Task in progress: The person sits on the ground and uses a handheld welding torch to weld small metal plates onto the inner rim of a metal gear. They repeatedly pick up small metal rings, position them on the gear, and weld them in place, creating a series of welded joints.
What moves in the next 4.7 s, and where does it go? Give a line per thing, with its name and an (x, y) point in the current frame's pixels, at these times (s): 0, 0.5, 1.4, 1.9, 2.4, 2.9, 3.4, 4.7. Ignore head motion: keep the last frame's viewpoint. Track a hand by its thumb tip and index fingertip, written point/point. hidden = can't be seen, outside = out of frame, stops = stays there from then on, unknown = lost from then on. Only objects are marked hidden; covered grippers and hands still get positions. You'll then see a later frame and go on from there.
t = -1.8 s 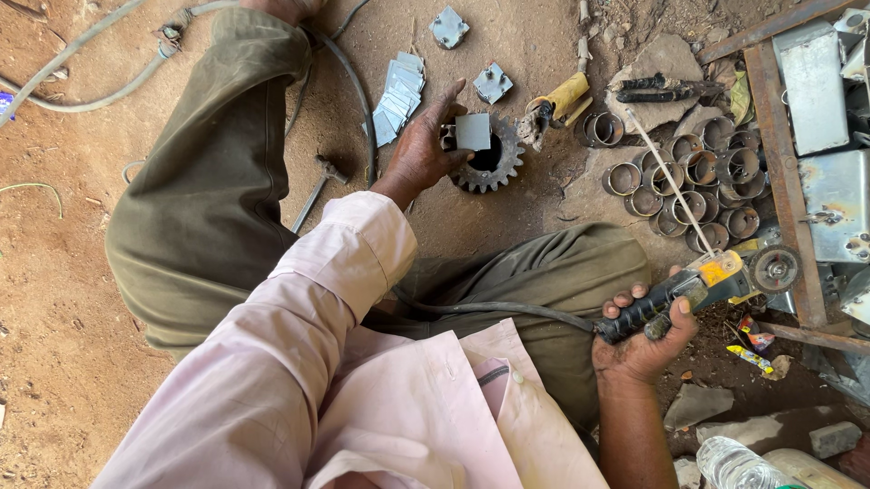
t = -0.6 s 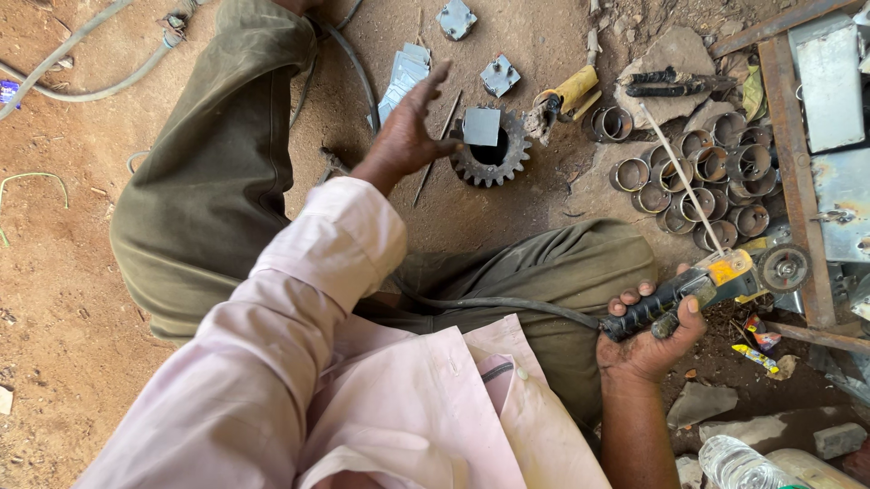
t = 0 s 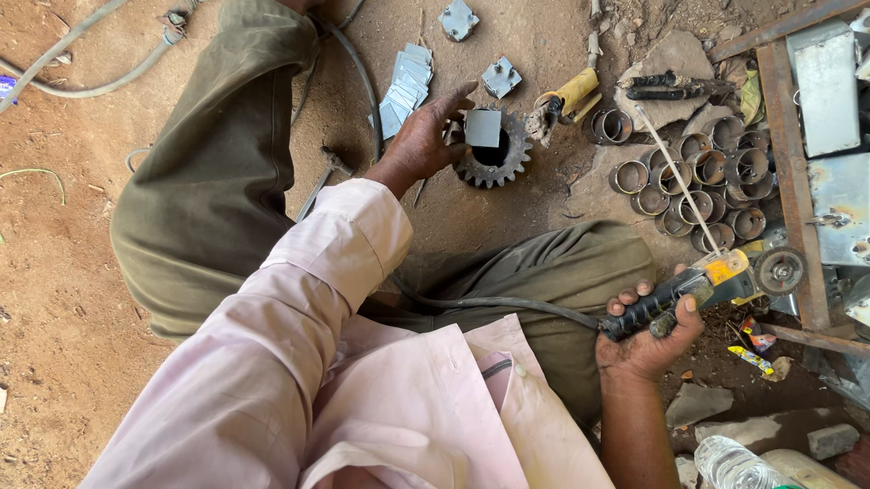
metal ring: (614, 126) (614, 126) (614, 126) (647, 115) (629, 72) (601, 76) (601, 43) hidden
left hand: (469, 153)/(477, 80) (466, 149)/(464, 75) (603, 156)/(601, 154) (640, 142)/(644, 71) (587, 67)/(639, 11) (550, 47)/(623, 61) (546, 23)/(626, 16) (340, 148)/(329, 141)
right hand: (691, 302)/(679, 267) (695, 303)/(681, 268) (698, 319)/(682, 275) (700, 313)/(681, 270) (692, 314)/(672, 279) (690, 314)/(669, 280) (691, 314)/(668, 279) (686, 304)/(658, 273)

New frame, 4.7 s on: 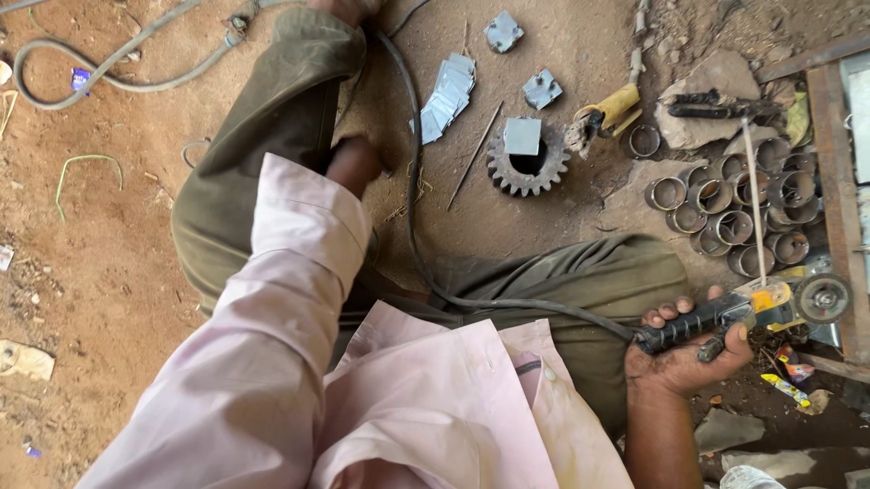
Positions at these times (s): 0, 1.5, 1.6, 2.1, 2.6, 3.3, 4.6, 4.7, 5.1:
yellow and black welding electrode holder: (714, 316) (724, 318) (723, 318) (722, 319) (723, 318) (723, 318) (701, 271) (698, 270) (669, 230)
small metal hammer: (366, 177) (366, 177) (366, 177) (366, 177) (366, 177) (366, 177) (495, 45) (507, 51) (517, 59)
square metal plate on a ring: (522, 136) (522, 136) (522, 136) (522, 136) (525, 128) (525, 125) (548, 115) stops
left hand: (385, 145)/(374, 137) (479, 230)/(476, 222) (501, 194)/(497, 167) (510, 158)/(518, 95) (515, 152)/(516, 103) (516, 151)/(518, 102) (545, 67)/(536, 64) (551, 68)/(545, 63) (549, 88)/(551, 78)
right hand: (740, 335)/(710, 299) (750, 333)/(724, 291) (750, 334)/(723, 291) (749, 334)/(722, 292) (749, 334)/(724, 292) (750, 334)/(723, 291) (660, 277)/(700, 260) (653, 277)/(695, 259) (615, 241)/(697, 212)

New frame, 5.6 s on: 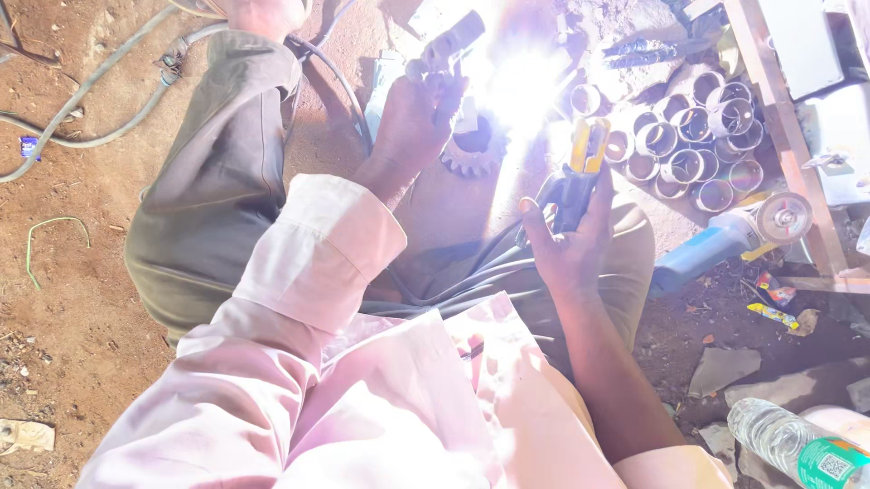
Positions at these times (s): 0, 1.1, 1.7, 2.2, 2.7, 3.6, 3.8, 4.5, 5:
yellow and black welding electrode holder: (575, 179) (553, 192) (553, 191) (563, 196) (508, 233) (451, 232) stops
small metal hammer: (442, 61) (447, 59) (448, 56) (451, 50) (462, 40) (465, 33) (467, 32) (463, 42) (466, 45)
left hand: (460, 86)/(456, 87) (468, 83)/(462, 73) (464, 78)/(465, 57) (468, 77)/(465, 56) (475, 78)/(468, 76) (485, 68)/(473, 61) stops
right hand: (524, 206)/(594, 159) (511, 221)/(568, 169) (510, 221)/(567, 168) (519, 219)/(573, 175) (482, 271)/(524, 203) (456, 258)/(457, 199) stops

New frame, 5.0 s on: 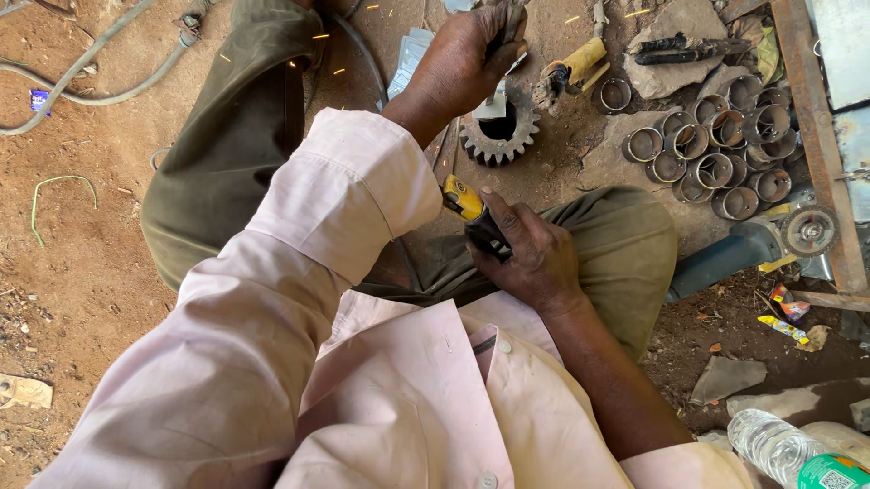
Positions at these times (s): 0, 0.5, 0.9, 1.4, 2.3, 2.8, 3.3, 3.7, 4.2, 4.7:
yellow and black welding electrode holder: (477, 217) (476, 214) (477, 214) (477, 234) (486, 228) (487, 228) (586, 185) (565, 165) (557, 165) (556, 164)
small metal hammer: (506, 22) (505, 20) (505, 23) (505, 24) (507, 28) (502, 30) (444, 69) (446, 79) (447, 72) (444, 68)
left hand: (523, 47)/(507, 41) (523, 48)/(506, 43) (522, 47)/(506, 41) (522, 47)/(508, 40) (520, 48)/(504, 39) (518, 46)/(511, 24) (471, 91)/(467, 82) (475, 96)/(470, 91) (476, 94)/(473, 91) (467, 94)/(473, 83)
right hand: (475, 244)/(487, 185) (475, 246)/(488, 183) (474, 243)/(489, 183) (480, 264)/(486, 200) (484, 261)/(498, 197) (485, 257)/(508, 197) (541, 217)/(614, 160) (520, 197)/(586, 141) (513, 199)/(579, 141) (512, 199)/(574, 141)

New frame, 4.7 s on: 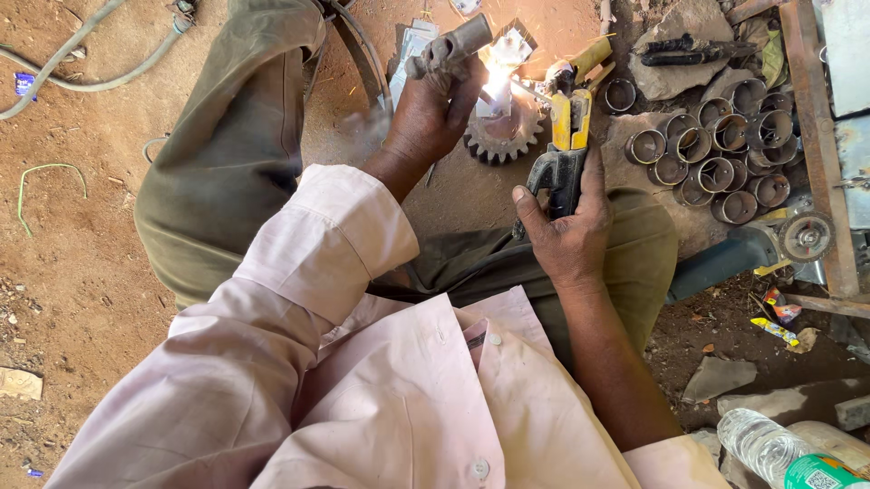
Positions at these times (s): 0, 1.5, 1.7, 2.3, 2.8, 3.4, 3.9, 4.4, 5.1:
yellow and black welding electrode holder: (563, 155) (582, 163) (665, 204) (701, 288) (702, 273) (705, 277) (700, 277) (700, 267) (692, 274)
small metal hammer: (453, 54) (456, 49) (451, 49) (434, 30) (429, 44) (510, 205) hidden hidden (480, 218)
square metal plate on a ring: (495, 99) (495, 99) (495, 99) (495, 99) outside outside stops
metal ring: (620, 95) (620, 95) (620, 95) (620, 95) (620, 95) (620, 95) (620, 95) (620, 95) (569, 75)
left hand: (475, 82)/(482, 71) (481, 76)/(482, 67) (481, 76)/(481, 59) (476, 65)/(468, 66) (459, 68)/(455, 61) (483, 208)/(484, 209) (609, 136)/(612, 135) (612, 123)/(606, 125) (560, 111)/(532, 29)
right hand: (517, 189)/(582, 132) (534, 196)/(600, 148) (605, 219)/(666, 188) (728, 294)/(700, 255) (723, 282)/(699, 245) (738, 293)/(698, 253) (730, 295)/(695, 253) (727, 284)/(691, 244) (726, 287)/(682, 250)

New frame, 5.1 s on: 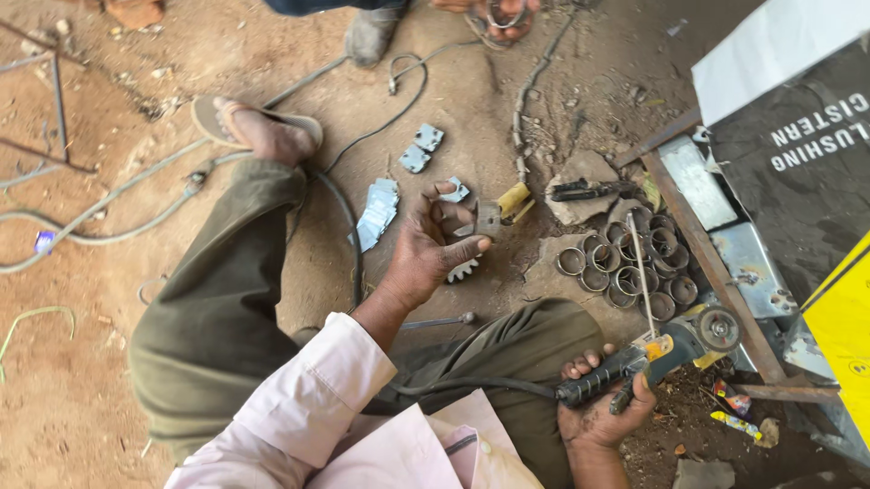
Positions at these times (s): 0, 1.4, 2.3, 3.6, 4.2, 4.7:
yellow and black welding electrode holder: (618, 368) (618, 388) (616, 386) (616, 382) (610, 384) (592, 386)
metal ring: (487, 220) (434, 242) (433, 238) (420, 241) stops
left hand: (482, 246)/(456, 191) (422, 256)/(421, 212) (397, 231)/(450, 235) (359, 266)/(338, 240) (348, 258)/(339, 231) (357, 251)/(342, 231)
right hand: (646, 377)/(608, 347) (648, 397)/(606, 365) (646, 394)/(607, 361) (644, 391)/(603, 364) (640, 394)/(599, 369) (625, 395)/(589, 361)

